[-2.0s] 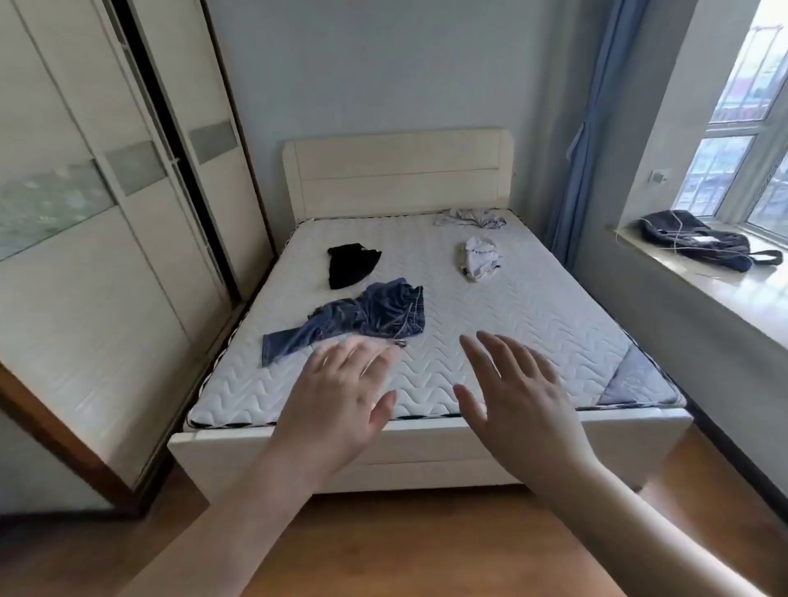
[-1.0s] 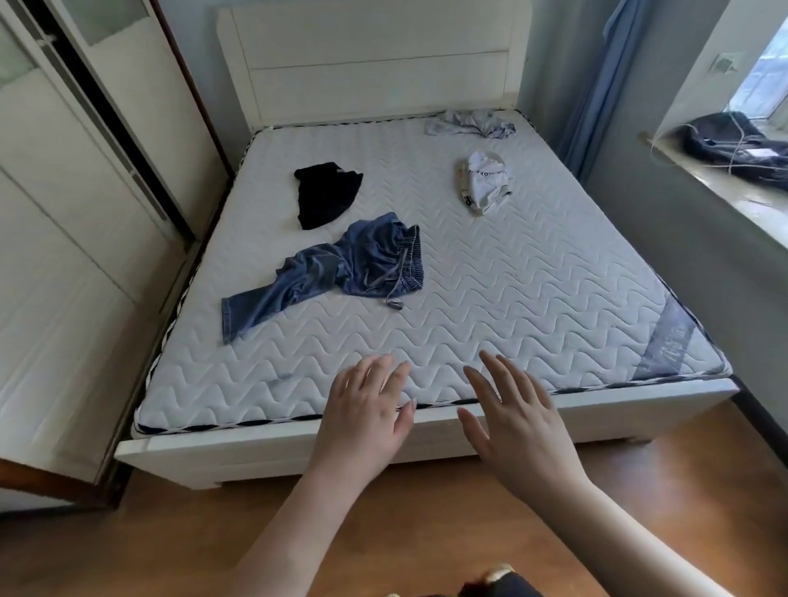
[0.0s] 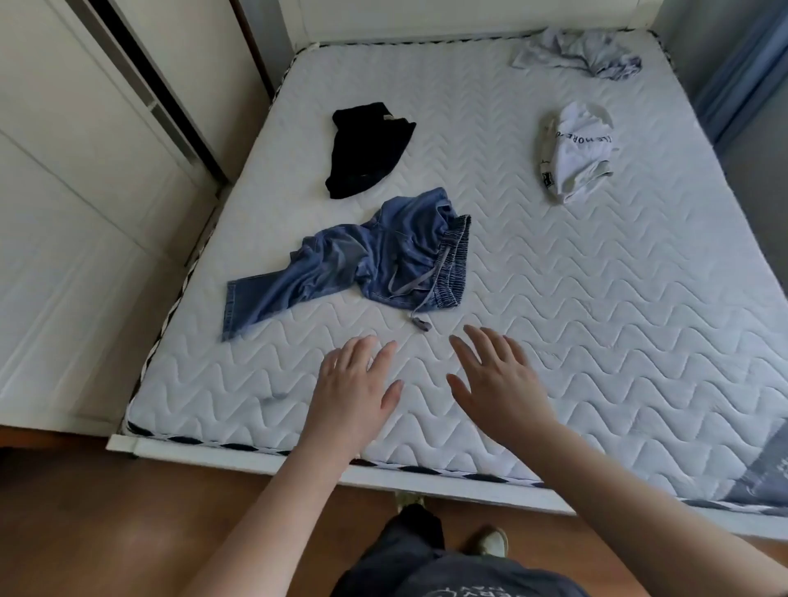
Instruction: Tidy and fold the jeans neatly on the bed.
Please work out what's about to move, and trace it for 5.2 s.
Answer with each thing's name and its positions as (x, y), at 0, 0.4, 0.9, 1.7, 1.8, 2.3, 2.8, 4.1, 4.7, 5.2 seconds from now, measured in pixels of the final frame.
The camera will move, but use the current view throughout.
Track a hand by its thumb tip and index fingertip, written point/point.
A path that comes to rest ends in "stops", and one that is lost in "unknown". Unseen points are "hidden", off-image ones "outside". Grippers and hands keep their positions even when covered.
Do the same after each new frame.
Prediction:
blue denim jeans: (369, 256) (369, 256) (369, 256) (378, 254) (383, 254) (427, 276) (427, 312) (378, 253) (493, 90) (539, 103)
left hand: (396, 380)/(387, 346) (409, 291)/(406, 267) (453, 288)/(451, 271) (459, 309)/(449, 291) (458, 313)/(449, 292) (451, 347)/(449, 341) (412, 390)/(417, 368) (353, 126)/(322, 124) outside outside
right hand: (453, 377)/(461, 345) (463, 286)/(472, 260) (467, 263)/(464, 241) (459, 248)/(465, 246) (471, 254)/(478, 252) (514, 330)/(518, 322) (540, 389)/(538, 369) (551, 145)/(569, 154) unknown

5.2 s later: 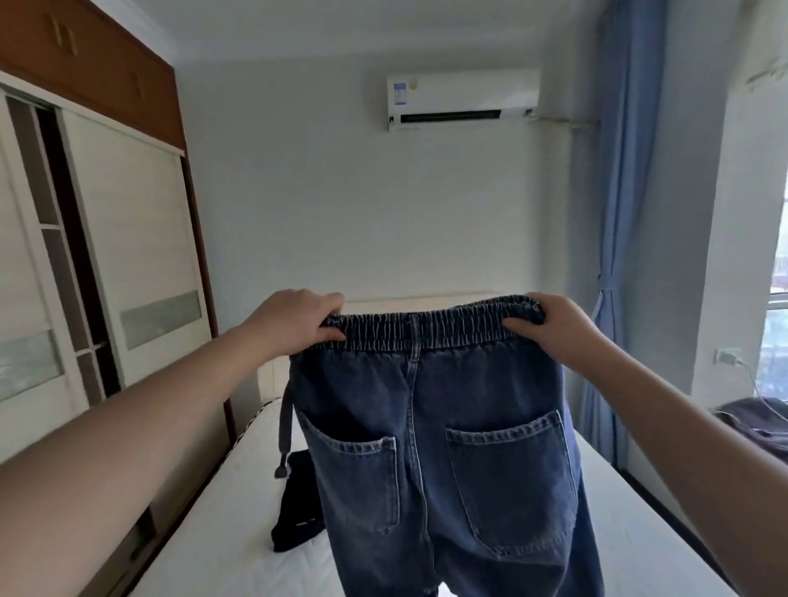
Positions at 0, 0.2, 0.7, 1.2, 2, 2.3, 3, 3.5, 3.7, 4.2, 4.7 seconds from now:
blue denim jeans: (433, 492) (436, 532) outside outside outside outside outside outside outside outside outside
left hand: (348, 333)/(332, 314) (357, 383)/(341, 369) (376, 507)/(398, 496) (434, 465)/(451, 482) (502, 481)/(486, 440) (494, 518)/(491, 493) (518, 553)/(502, 525) (518, 549)/(506, 514) (524, 556)/(514, 520) (534, 564)/(517, 540) (529, 546)/(512, 540)
right hand: (502, 325)/(511, 325) (512, 388)/(522, 378) (541, 522)/(533, 502) (525, 502)/(518, 482) (496, 485)/(505, 472) (507, 504)/(496, 476) (574, 574)/(549, 554) (576, 572)/(560, 554) (573, 584)/(553, 575) (601, 554)/(606, 563) (606, 574)/(596, 575)

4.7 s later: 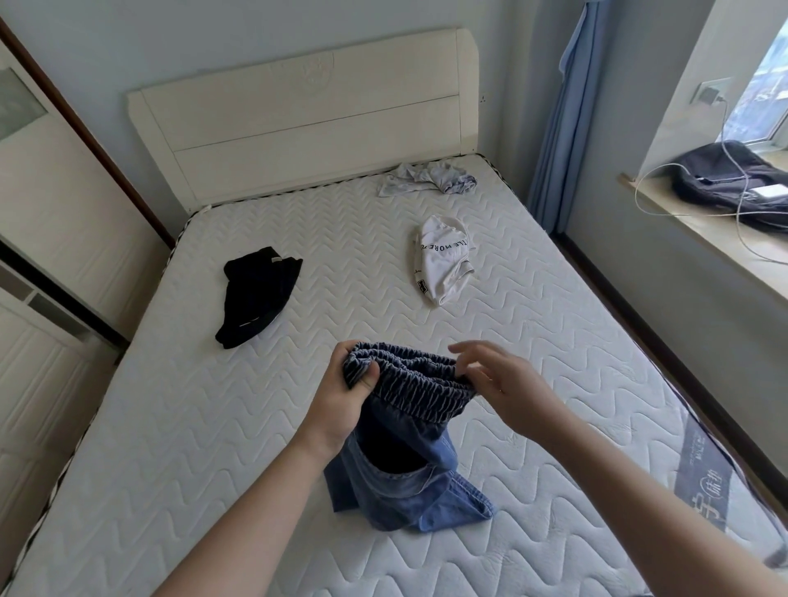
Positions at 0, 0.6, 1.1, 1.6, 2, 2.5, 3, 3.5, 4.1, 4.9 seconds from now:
blue denim jeans: (404, 462) (400, 459) (397, 461) (345, 497) (357, 504) (421, 474) (451, 405) (589, 301) (594, 412) (424, 492)
left hand: (382, 362)/(375, 352) (385, 358)/(371, 343) (371, 395)/(359, 361) (331, 471)/(337, 359) (342, 471)/(337, 446) (428, 424)/(420, 408) (407, 340)/(410, 319) (396, 287)/(387, 257) (430, 436)/(423, 416) (251, 571)/(252, 561)
right hand: (469, 372)/(454, 377) (436, 397)/(440, 362) (450, 373)/(462, 340) (351, 437)/(357, 397) (408, 459)/(414, 432) (511, 464)/(479, 477) (550, 382)/(509, 385) (745, 202)/(723, 208) (668, 311)/(671, 324) (420, 442)/(422, 432)

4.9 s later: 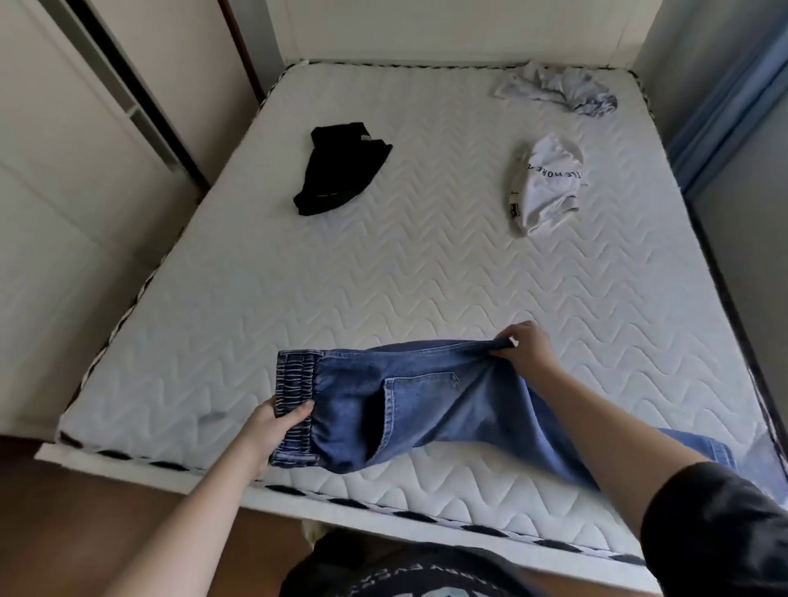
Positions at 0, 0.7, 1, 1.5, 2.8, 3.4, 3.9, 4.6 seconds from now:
blue denim jeans: (474, 400) (296, 387) (301, 381) (300, 375) (300, 375) (323, 380) (309, 382) (318, 388)
left hand: (310, 405)/(311, 398) (157, 397)/(153, 391) (166, 383)/(162, 377) (207, 352)/(204, 338) (373, 399)/(381, 379) (428, 419)/(449, 411) (324, 396)/(349, 388) (259, 374)/(264, 359)
right hand: (490, 354)/(494, 346) (296, 332)/(300, 330) (291, 324)/(293, 323) (247, 345)/(247, 330) (428, 403)/(431, 385) (482, 465)/(485, 445) (379, 432)/(380, 405) (324, 378)/(328, 360)

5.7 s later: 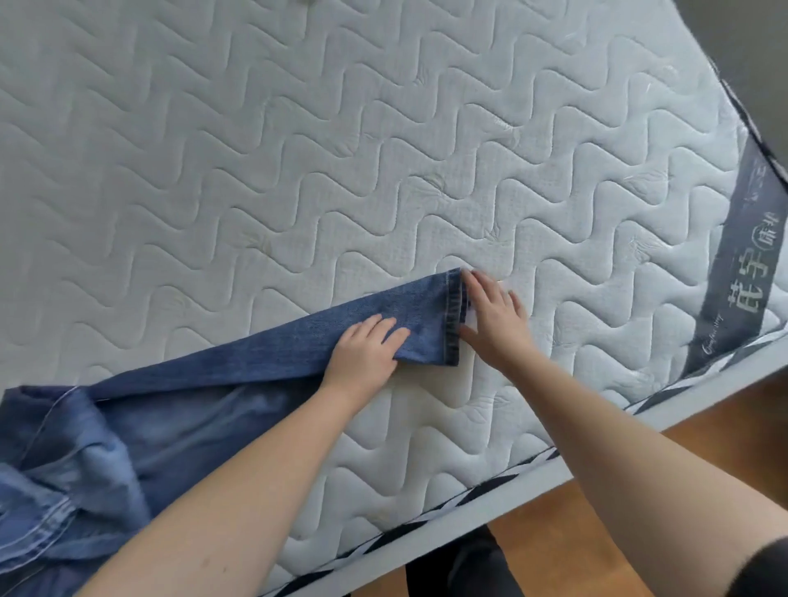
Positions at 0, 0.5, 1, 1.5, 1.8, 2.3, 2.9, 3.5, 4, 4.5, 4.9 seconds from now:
blue denim jeans: (172, 425) (297, 385) (366, 376) (362, 376) (363, 377) (292, 399) (258, 419) (202, 438) (76, 525) outside (165, 580)
left hand: (387, 356)/(401, 328) (411, 213)/(402, 215) (490, 222)/(471, 228) (450, 245)/(445, 240) (457, 235)/(446, 219) (311, 307)/(305, 298) (266, 342)/(267, 319) (46, 531)/outside outside outside (323, 421)/(322, 386)
right hand: (460, 322)/(470, 270) (466, 317)/(476, 312) (540, 329)/(555, 332) (538, 319)/(556, 320) (545, 296)/(561, 283) (481, 215)/(502, 208) (380, 344)/(385, 315) (270, 424)/(271, 376) outside/(21, 562) outside (442, 462)/(466, 490)

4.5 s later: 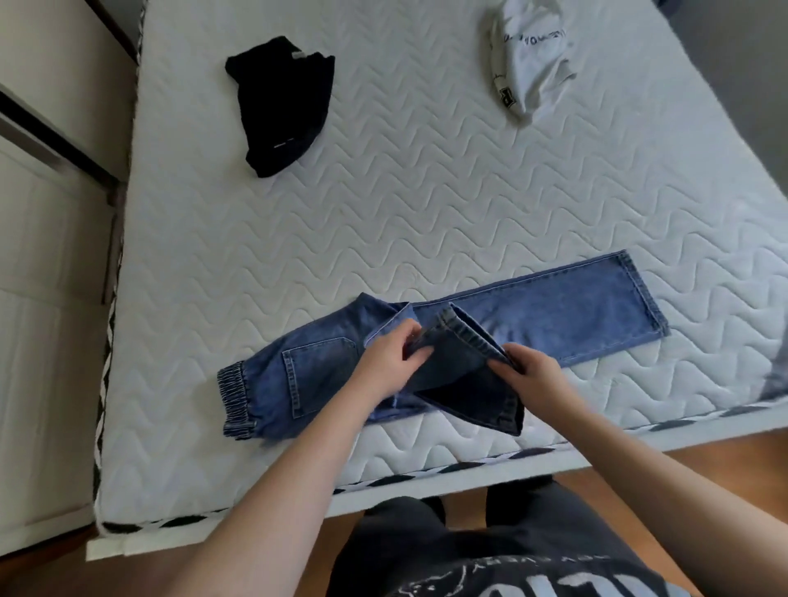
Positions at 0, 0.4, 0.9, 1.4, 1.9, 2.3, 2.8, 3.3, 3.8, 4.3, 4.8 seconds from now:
blue denim jeans: (412, 357) (478, 349) (456, 331) (425, 341) (413, 358) (429, 336) (467, 383) (473, 387) (445, 380) stops
left hand: (430, 350)/(424, 338) (584, 300)/(576, 291) (642, 266)/(642, 260) (598, 284)/(600, 268) (587, 312)/(593, 308) (633, 241)/(640, 239) (608, 264)/(598, 258) (647, 270)/(650, 266) (631, 262)/(635, 254) (501, 269)/(507, 268) (401, 303)/(384, 297)
right hand: (490, 362)/(490, 368) (633, 333)/(647, 341) (693, 327)/(696, 333) (635, 321)/(628, 308) (628, 290)/(607, 275) (635, 284)/(640, 280) (650, 323)/(664, 327) (686, 336)/(703, 332) (689, 324)/(707, 310) (573, 307)/(572, 295) (467, 305)/(461, 291)

